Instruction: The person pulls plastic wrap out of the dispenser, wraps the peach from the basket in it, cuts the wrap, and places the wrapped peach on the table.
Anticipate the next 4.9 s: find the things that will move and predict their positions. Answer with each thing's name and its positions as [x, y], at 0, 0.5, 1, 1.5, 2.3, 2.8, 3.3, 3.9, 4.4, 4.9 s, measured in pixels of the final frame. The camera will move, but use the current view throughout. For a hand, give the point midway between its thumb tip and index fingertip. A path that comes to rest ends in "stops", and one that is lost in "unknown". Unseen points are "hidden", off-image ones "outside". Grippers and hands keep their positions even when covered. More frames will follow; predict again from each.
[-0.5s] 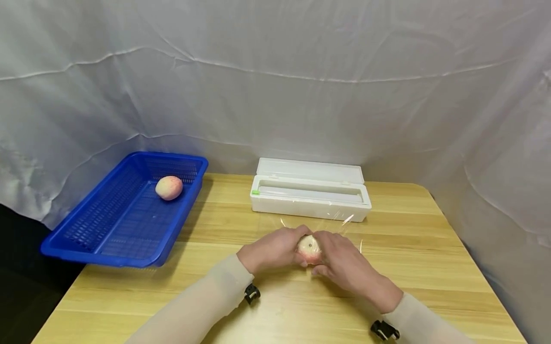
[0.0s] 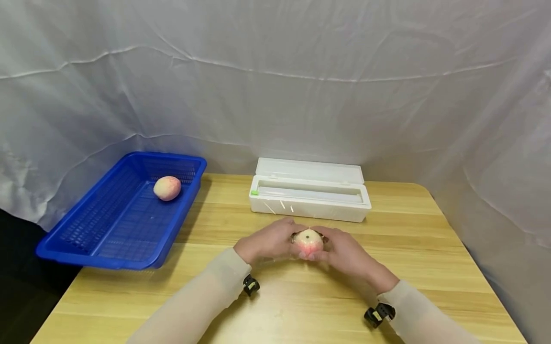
pink and cream peach: [307, 244] [308, 240] [309, 238] [307, 236] [309, 229] [309, 224] stops
clear plastic wrap sheet: [308, 233] [309, 228] [305, 235] [304, 231] [308, 227] [309, 223] [308, 222] [306, 221] [298, 220] [296, 220]
left hand: [311, 245] [305, 236] [307, 230] [294, 217] [314, 229] [309, 222] [307, 222] [306, 221] [269, 215] [264, 212]
right hand: [309, 242] [315, 234] [314, 227] [312, 225] [315, 232] [312, 225] stops

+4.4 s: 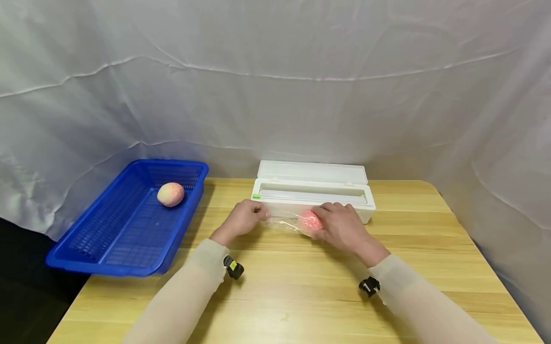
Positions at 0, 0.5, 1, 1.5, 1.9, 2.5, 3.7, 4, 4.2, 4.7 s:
clear plastic wrap sheet: [301, 222] [298, 221] [297, 222] [299, 224] [298, 226] [299, 225] [283, 224] stops
left hand: [272, 217] [266, 214] [255, 208] [260, 199] [266, 195] stops
right hand: [313, 222] [314, 225] [315, 226] [313, 230] [314, 232] [316, 231] [259, 195] [256, 197] [257, 197] [264, 199]

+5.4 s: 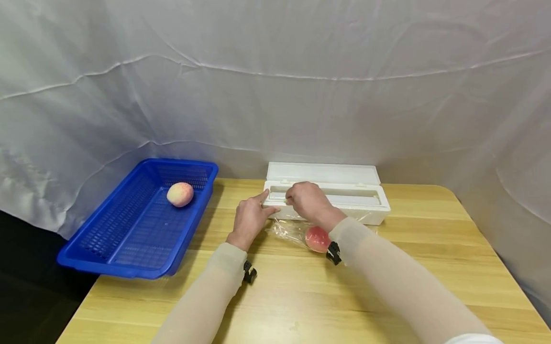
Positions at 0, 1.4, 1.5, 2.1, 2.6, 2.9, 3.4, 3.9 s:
right hand: [288, 203] [317, 204] [318, 204] [326, 203] [337, 204] [346, 204] [359, 206] [382, 207]

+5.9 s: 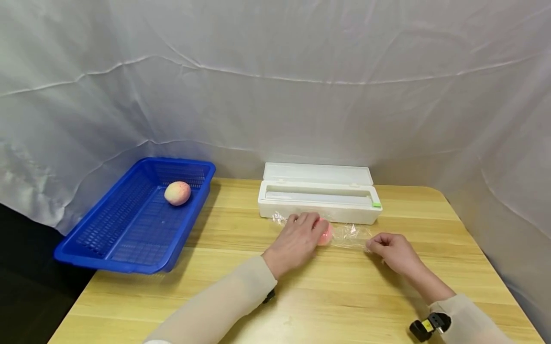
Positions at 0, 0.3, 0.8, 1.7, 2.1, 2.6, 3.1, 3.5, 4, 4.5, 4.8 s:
pink and cream peach: [322, 233] [320, 238] [320, 244] [314, 237] [317, 236] [318, 243] [310, 251] [311, 251] [309, 246] [299, 243] [298, 248]
clear plastic wrap sheet: [331, 234] [331, 239] [331, 244] [304, 237] [307, 235] [309, 241] [305, 252] [306, 253] [308, 249] [309, 242] [309, 247]
left hand: [321, 234] [322, 237] [323, 244] [276, 213] [276, 221] [271, 214] [310, 220] [312, 233] [315, 248] [303, 244] [302, 250]
right hand: [369, 245] [373, 252] [358, 236] [316, 238] [318, 237] [321, 244] [319, 249] [319, 253] [318, 248] [355, 232] [358, 234]

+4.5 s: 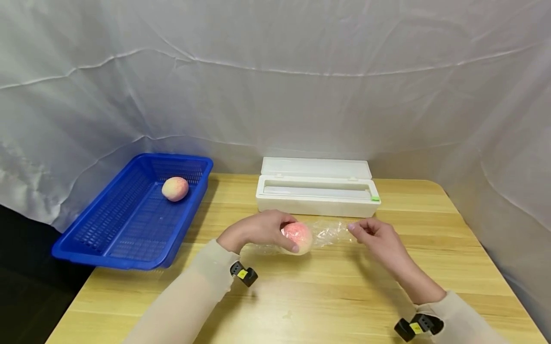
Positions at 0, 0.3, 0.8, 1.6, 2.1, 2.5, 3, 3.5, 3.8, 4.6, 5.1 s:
pink and cream peach: [297, 238] [296, 243] [299, 246] [302, 247] [302, 244] [305, 243] [310, 252] [297, 239] [301, 243] [309, 243] [311, 239]
clear plastic wrap sheet: [307, 237] [307, 242] [306, 246] [308, 248] [308, 247] [310, 247] [312, 253] [298, 242] [302, 244] [308, 244] [310, 241]
left hand: [301, 239] [300, 245] [302, 249] [311, 247] [308, 247] [310, 243] [315, 243] [302, 244] [308, 245] [318, 233] [320, 232]
right hand: [353, 227] [356, 228] [342, 234] [333, 237] [329, 238] [320, 232] [312, 252] [334, 205] [340, 206] [339, 196] [327, 201]

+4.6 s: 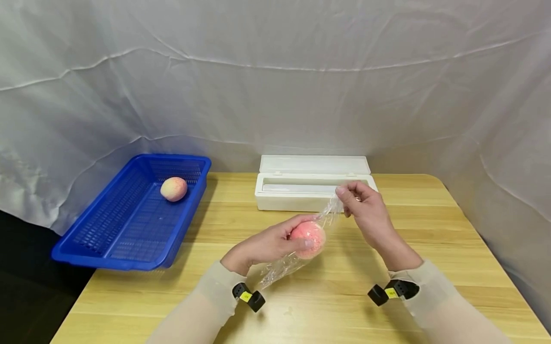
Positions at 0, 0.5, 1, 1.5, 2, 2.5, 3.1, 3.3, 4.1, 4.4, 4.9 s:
pink and cream peach: [308, 240] [310, 235] [313, 234] [314, 227] [315, 231] [311, 232] [319, 247] [320, 246] [318, 227] stops
clear plastic wrap sheet: [307, 241] [309, 237] [312, 237] [313, 228] [315, 231] [315, 227] [321, 238] [322, 239] [318, 215] stops
left hand: [317, 229] [319, 228] [316, 232] [316, 225] [318, 229] [315, 236] [320, 250] [320, 248] [305, 220] [324, 227] [325, 225]
right hand: [337, 192] [326, 197] [322, 193] [314, 200] [314, 208] [324, 212] [321, 217] [318, 218] [320, 221] [316, 219] [322, 211]

